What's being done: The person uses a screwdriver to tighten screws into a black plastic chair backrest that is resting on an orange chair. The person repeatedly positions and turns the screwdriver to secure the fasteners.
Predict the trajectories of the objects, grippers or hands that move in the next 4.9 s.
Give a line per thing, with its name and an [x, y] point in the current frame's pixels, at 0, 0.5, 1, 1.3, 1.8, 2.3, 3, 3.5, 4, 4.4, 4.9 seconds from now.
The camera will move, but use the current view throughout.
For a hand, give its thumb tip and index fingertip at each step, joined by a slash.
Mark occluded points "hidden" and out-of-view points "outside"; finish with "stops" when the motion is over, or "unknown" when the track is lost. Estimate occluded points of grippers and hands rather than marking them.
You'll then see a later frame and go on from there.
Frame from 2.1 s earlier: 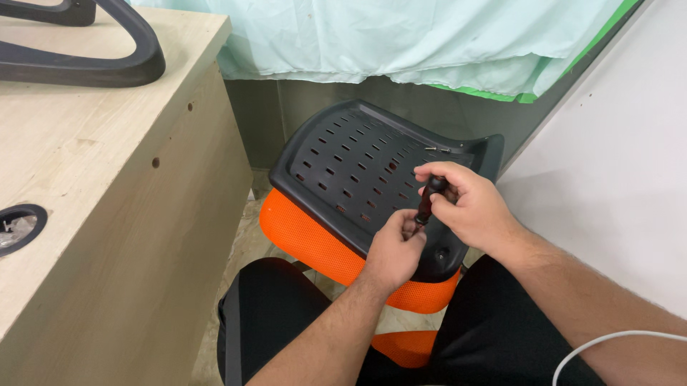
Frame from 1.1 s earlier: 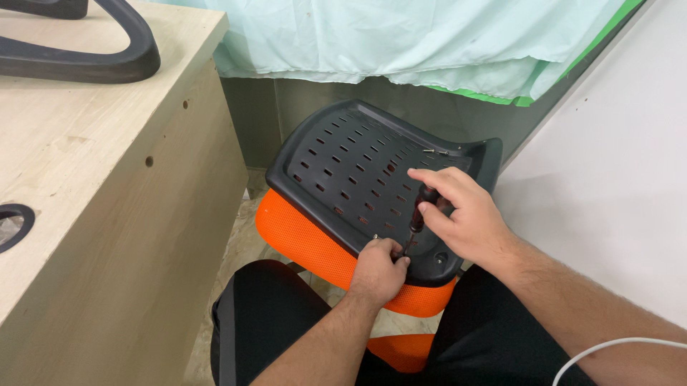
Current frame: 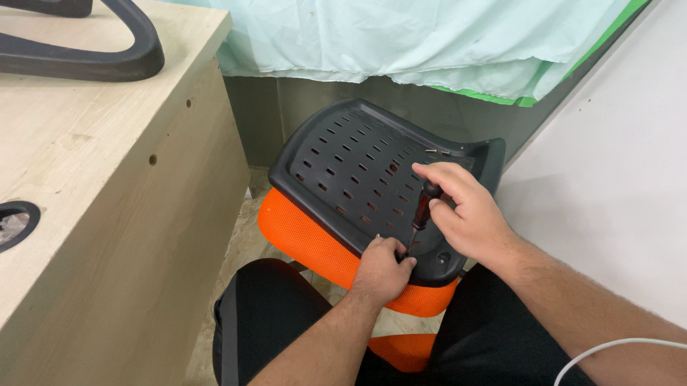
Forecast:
left hand: [409, 263]/[401, 256] [405, 261]/[406, 258] [410, 267]/[403, 256] [407, 262]/[406, 253] [418, 258]/[410, 247] [441, 223]/[423, 203] [429, 214]/[426, 203] [434, 217]/[427, 206] [435, 220]/[423, 200] [429, 220]/[425, 205] [432, 222]/[418, 199]
right hand: [434, 201]/[413, 165] [422, 204]/[415, 170] [420, 205]/[409, 176] [423, 203]/[418, 176] [435, 188]/[416, 166] [438, 176]/[431, 178] [449, 180]/[426, 176] [440, 181]/[429, 180] [441, 183]/[431, 180] [446, 182]/[427, 176] [432, 183]/[426, 180]

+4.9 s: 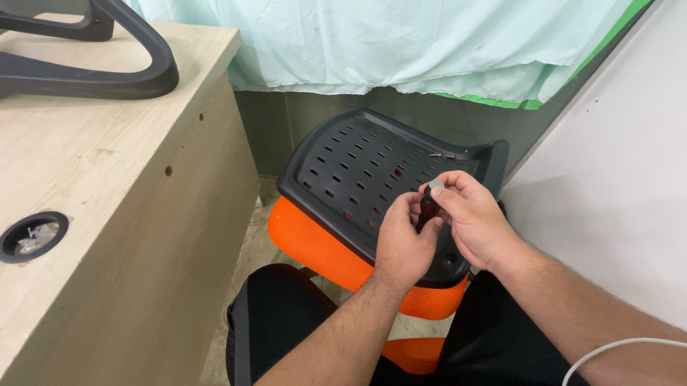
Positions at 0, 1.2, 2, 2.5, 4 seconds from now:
left hand: [436, 223]/[423, 201] [436, 225]/[419, 198] stops

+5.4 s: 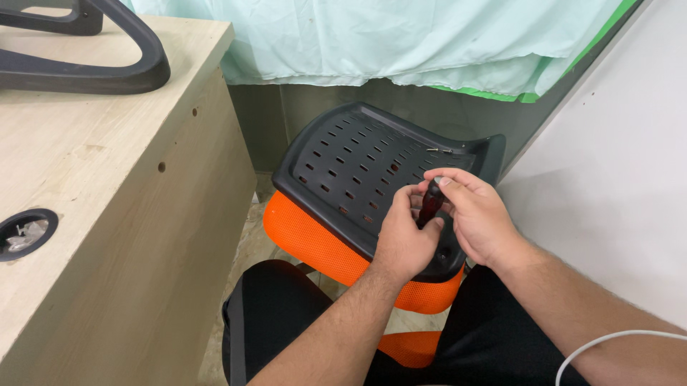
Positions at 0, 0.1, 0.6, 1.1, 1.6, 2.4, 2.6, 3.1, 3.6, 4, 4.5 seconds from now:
left hand: [440, 220]/[422, 190] [435, 222]/[418, 195] [407, 257]/[404, 256] [407, 257]/[404, 255] [409, 254]/[407, 251] [413, 248]/[409, 252] [414, 246]/[411, 248] [417, 245]/[413, 246] [432, 213]/[428, 195] [432, 217]/[409, 186] [432, 217]/[409, 182]
right hand: [443, 180]/[427, 177] [438, 181]/[429, 178] [428, 200]/[421, 184] [437, 204]/[418, 173] [433, 197]/[417, 169] [430, 201]/[418, 184] [438, 192]/[415, 172] [428, 197]/[416, 182] [442, 181]/[423, 183] stops

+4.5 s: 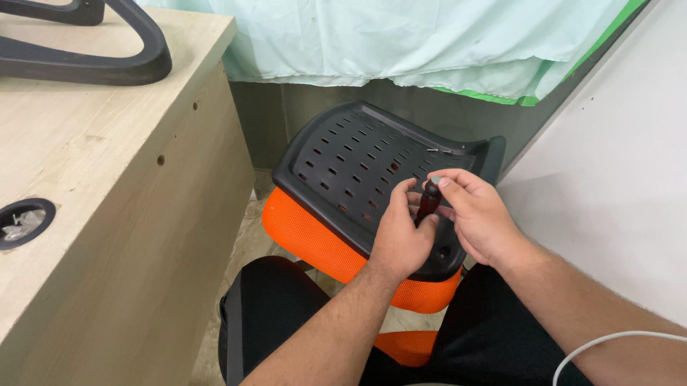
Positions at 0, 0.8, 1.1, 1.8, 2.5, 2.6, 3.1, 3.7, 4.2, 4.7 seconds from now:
red and black screwdriver: [427, 206] [426, 206] [430, 204] [430, 207] [444, 207] [443, 208] [446, 213] [441, 219] [434, 224] [433, 222]
left hand: [435, 217]/[413, 181] [430, 220]/[411, 187] [429, 217]/[415, 187] [431, 225]/[425, 210] [401, 255]/[396, 219] [396, 248]/[395, 239] [388, 245]/[392, 234] [392, 250]/[395, 239] [415, 250]/[411, 251] [412, 255]/[413, 255]
right hand: [444, 179]/[431, 178] [439, 185]/[428, 179] [435, 193]/[431, 179] [440, 197]/[425, 180] [444, 201]/[447, 188] [444, 203]/[447, 190] [451, 209]/[455, 201] [448, 214]/[451, 205] [445, 219]/[445, 208] [444, 217]/[444, 207]

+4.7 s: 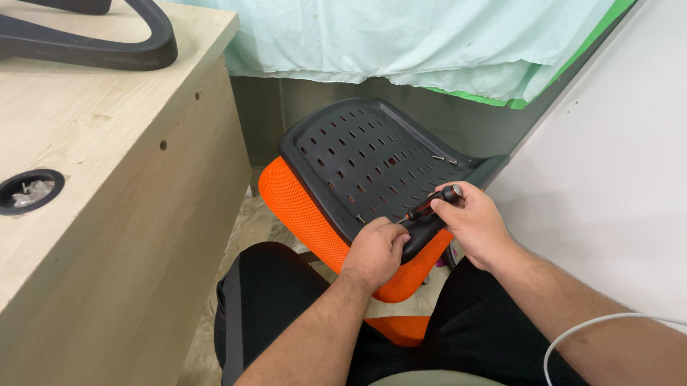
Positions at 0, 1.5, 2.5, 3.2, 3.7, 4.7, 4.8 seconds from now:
red and black screwdriver: [425, 207] [443, 185] [436, 181] [430, 177] [426, 182] stops
right hand: [436, 202]/[435, 193] [454, 163]/[453, 153] [442, 164]/[445, 140] [440, 159]/[436, 122] [431, 166]/[426, 137] [435, 162]/[428, 132] [432, 163]/[425, 138]

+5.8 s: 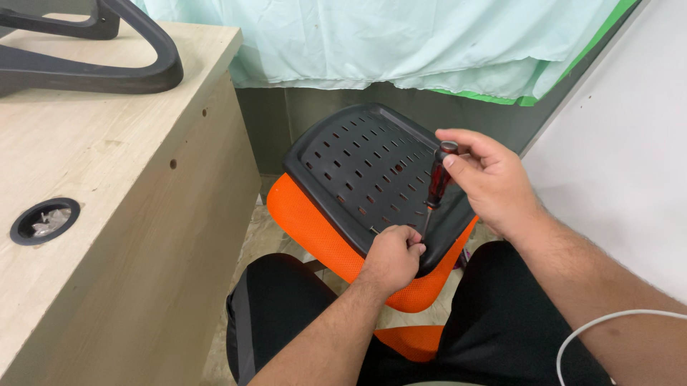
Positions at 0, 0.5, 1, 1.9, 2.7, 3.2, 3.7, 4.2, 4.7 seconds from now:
left hand: [425, 247]/[419, 242] [424, 247]/[419, 245] [424, 248]/[422, 246] [425, 248]/[424, 246] [425, 251]/[418, 250] [427, 246]/[428, 244] [447, 200]/[443, 191] [455, 196]/[443, 183] [457, 194]/[440, 173]
right hand: [449, 159]/[437, 136] [446, 160]/[435, 140] [450, 162]/[439, 139] [456, 162]/[438, 138] [449, 161]/[438, 138] [454, 159]/[437, 140] [463, 154]/[439, 145] [462, 150]/[454, 147] [459, 154]/[443, 147]

